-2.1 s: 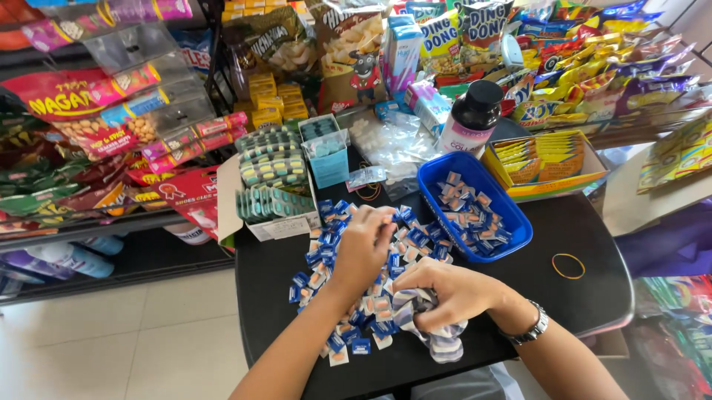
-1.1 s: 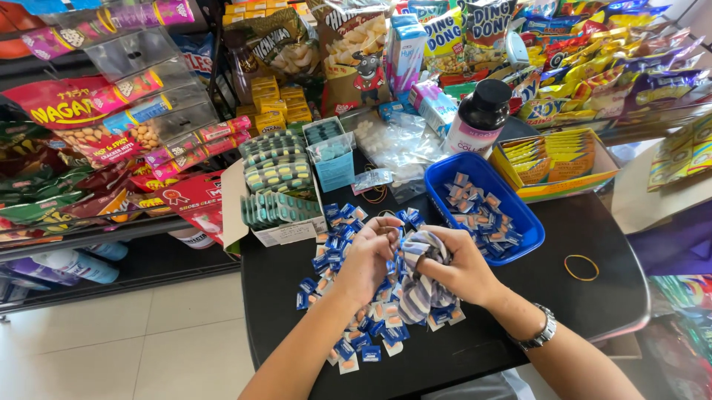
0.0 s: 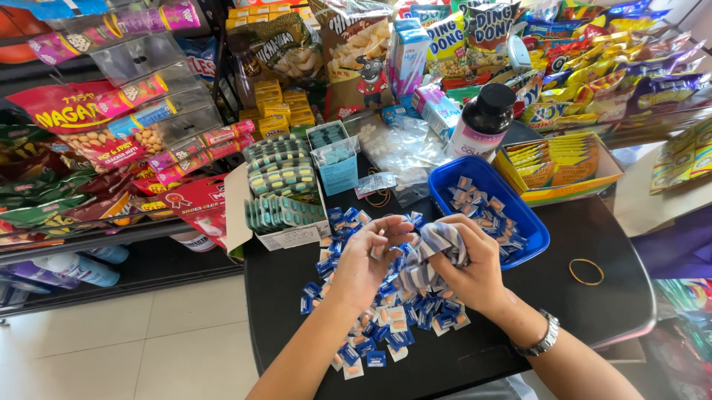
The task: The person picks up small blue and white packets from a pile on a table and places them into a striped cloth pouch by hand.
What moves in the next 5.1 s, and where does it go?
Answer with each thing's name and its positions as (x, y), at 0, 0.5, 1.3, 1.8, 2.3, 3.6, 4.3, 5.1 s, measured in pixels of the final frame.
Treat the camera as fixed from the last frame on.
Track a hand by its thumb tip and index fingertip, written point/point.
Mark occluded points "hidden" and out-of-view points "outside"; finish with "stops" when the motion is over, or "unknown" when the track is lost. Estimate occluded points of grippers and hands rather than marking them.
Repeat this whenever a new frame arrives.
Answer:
striped cloth: (428, 258) (433, 243) (408, 246) (421, 240) (434, 254) (418, 261) (419, 249) (416, 262)
first handful of blue and white packets: (389, 251) (347, 225) hidden hidden (407, 241) hidden hidden hidden
left hand: (384, 241)/(399, 220) (338, 214)/(360, 195) (390, 239)/(405, 247) (400, 245)/(408, 253) (404, 239)/(415, 245) (398, 244)/(411, 254) stops
right hand: (430, 249)/(432, 234) (433, 241)/(435, 223) (411, 259)/(411, 242) (420, 245)/(423, 233) (435, 235)/(423, 221) (418, 264)/(415, 250) (416, 253)/(423, 241) (417, 254)/(427, 241)

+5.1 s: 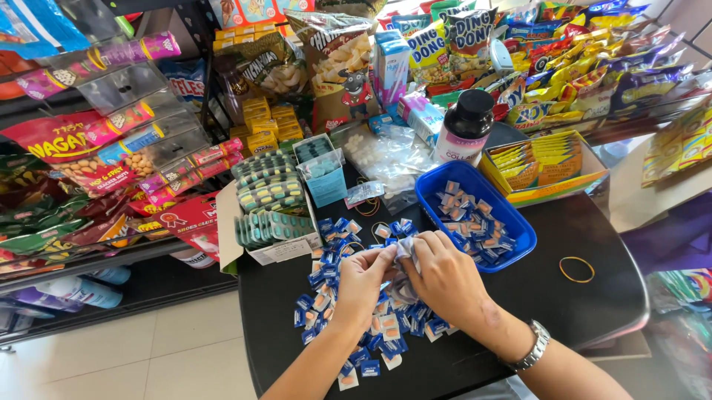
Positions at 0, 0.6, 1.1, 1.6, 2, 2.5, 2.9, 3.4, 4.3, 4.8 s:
striped cloth: (404, 267) (405, 263) (405, 257) (411, 258) (415, 258) (399, 260) (409, 255) (413, 259) (430, 259) (433, 300)
first handful of blue and white packets: hidden hidden hidden hidden (380, 280) hidden hidden hidden (391, 237) hidden
left hand: (392, 249)/(401, 254) (389, 249)/(397, 252) (390, 249)/(396, 252) (394, 252)/(402, 254) (389, 248)/(399, 252) (380, 246)/(398, 253) (395, 252)/(410, 262) (397, 253)/(409, 257) (384, 238)/(395, 238) (446, 188)/(448, 192)
right hand: (405, 258)/(414, 245) (407, 258)/(413, 245) (406, 257)/(414, 245) (406, 261)/(415, 249) (410, 258)/(414, 244) (405, 267)/(399, 248) (406, 265)/(410, 244) (411, 257)/(413, 240) (426, 267)/(424, 244) (435, 304)/(422, 280)

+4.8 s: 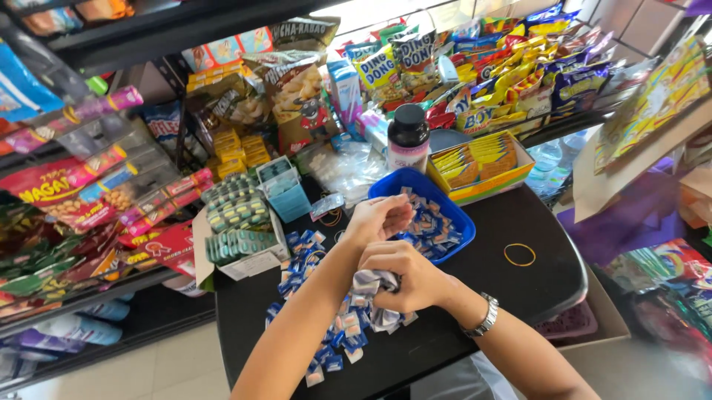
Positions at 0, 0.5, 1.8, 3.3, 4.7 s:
striped cloth: (376, 296) (344, 255) (327, 272) (350, 267) (497, 165)
second handful of blue and white packets: hidden hidden hidden (316, 255) (407, 209)
left hand: (401, 196)/(404, 200) (326, 219)/(366, 219) (294, 232)/(345, 223) (277, 236)/(316, 212) (404, 210)/(411, 206)
right hand: (378, 300)/(365, 278) (352, 267)/(351, 251) (344, 274)/(327, 267) (341, 251)/(337, 241) (550, 131)/(523, 140)

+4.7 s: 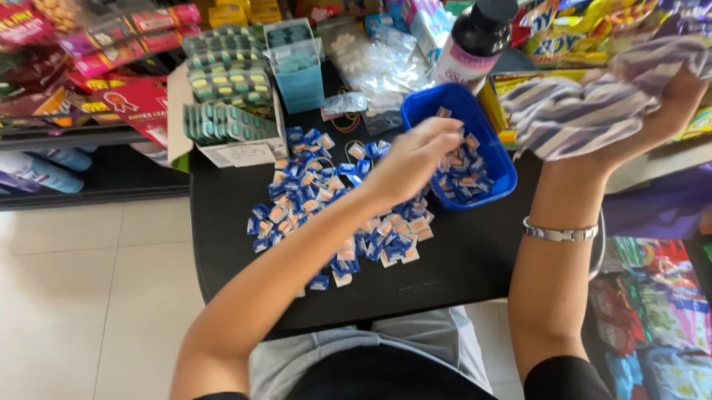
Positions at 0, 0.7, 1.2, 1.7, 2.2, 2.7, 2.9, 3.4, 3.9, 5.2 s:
striped cloth: (584, 109) (530, 129) (500, 137) (346, 184) (344, 189) (358, 188) (371, 206) (348, 181) (341, 185) (369, 171)
third handful of blue and white packets: hidden hidden (410, 198) hidden hidden hidden hidden hidden hidden (360, 159)
left hand: (454, 136)/(460, 133) (419, 225)/(417, 216) (418, 203)/(414, 197) (332, 136)/(373, 126) (316, 133)/(382, 133) (307, 154)/(344, 110) (327, 189)/(329, 112) (325, 173)/(321, 111) (303, 132)/(365, 121) (344, 142)/(373, 128)
right hand: (687, 79)/(642, 82) (590, 94)/(575, 91) (553, 110)/(550, 93) (346, 192)/(344, 166) (364, 199)/(342, 181) (351, 188)/(347, 158) (360, 194)/(352, 169) (353, 191)/(339, 166) (358, 197)/(338, 174) (363, 158)/(362, 134)

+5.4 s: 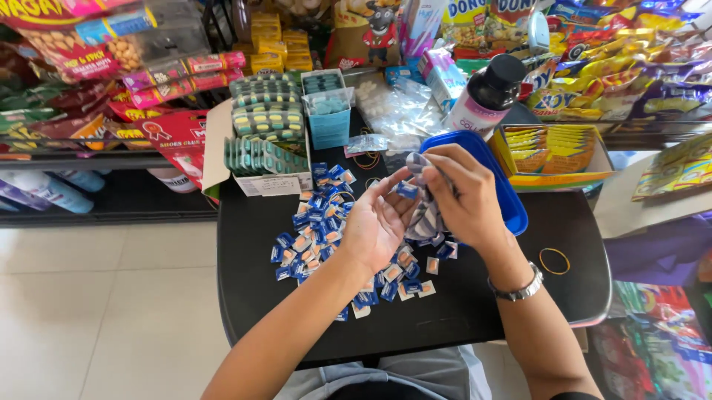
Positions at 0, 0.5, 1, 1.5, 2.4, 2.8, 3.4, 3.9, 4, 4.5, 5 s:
striped cloth: (426, 202) (515, 201) (542, 164) (516, 160) (369, 204) (380, 200) (375, 202) (372, 199) (374, 201) (384, 208) (423, 197)
fourth handful of blue and white packets: hidden hidden hidden (320, 214) (346, 200) (359, 193) hidden hidden hidden hidden (331, 199)
left hand: (386, 179)/(409, 171) (445, 147)/(462, 137) (316, 229)/(304, 206) (332, 215)/(329, 205) (359, 194)/(368, 173) (372, 207)/(372, 183) (366, 203)/(370, 184) (364, 201)/(369, 180) (366, 202)/(370, 183) (365, 200)/(367, 190) (347, 192)/(348, 184)
right hand: (426, 170)/(425, 158) (536, 154)/(505, 135) (540, 132)/(517, 113) (529, 136)/(502, 123) (378, 207)/(365, 180) (380, 199)/(382, 180) (393, 203)/(377, 185) (390, 205)/(373, 185) (391, 204)/(374, 185) (394, 200)/(378, 178) (438, 174)/(435, 157)

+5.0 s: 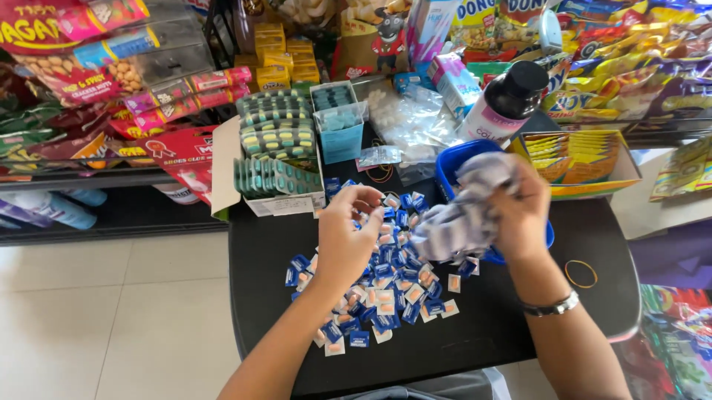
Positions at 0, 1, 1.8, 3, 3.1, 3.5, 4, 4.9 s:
striped cloth: (465, 213) (408, 231) (417, 240) (410, 225) (412, 227) (415, 235) (416, 230) (404, 221)
fourth handful of blue and white packets: (363, 217) hidden (383, 215) hidden hidden hidden hidden hidden
left hand: (381, 209)/(380, 200) (395, 217)/(393, 208) (400, 232)/(395, 206) (390, 209)/(365, 173) (393, 213)/(368, 175) (399, 220)/(383, 184) (398, 219)/(382, 188) (383, 208)/(380, 183)
right hand: (480, 188)/(477, 170) (412, 228)/(403, 199) (415, 242)/(405, 213) (411, 229)/(405, 203) (414, 228)/(411, 208) (417, 231)/(415, 208) (407, 235)/(412, 206) (407, 223)/(409, 200)

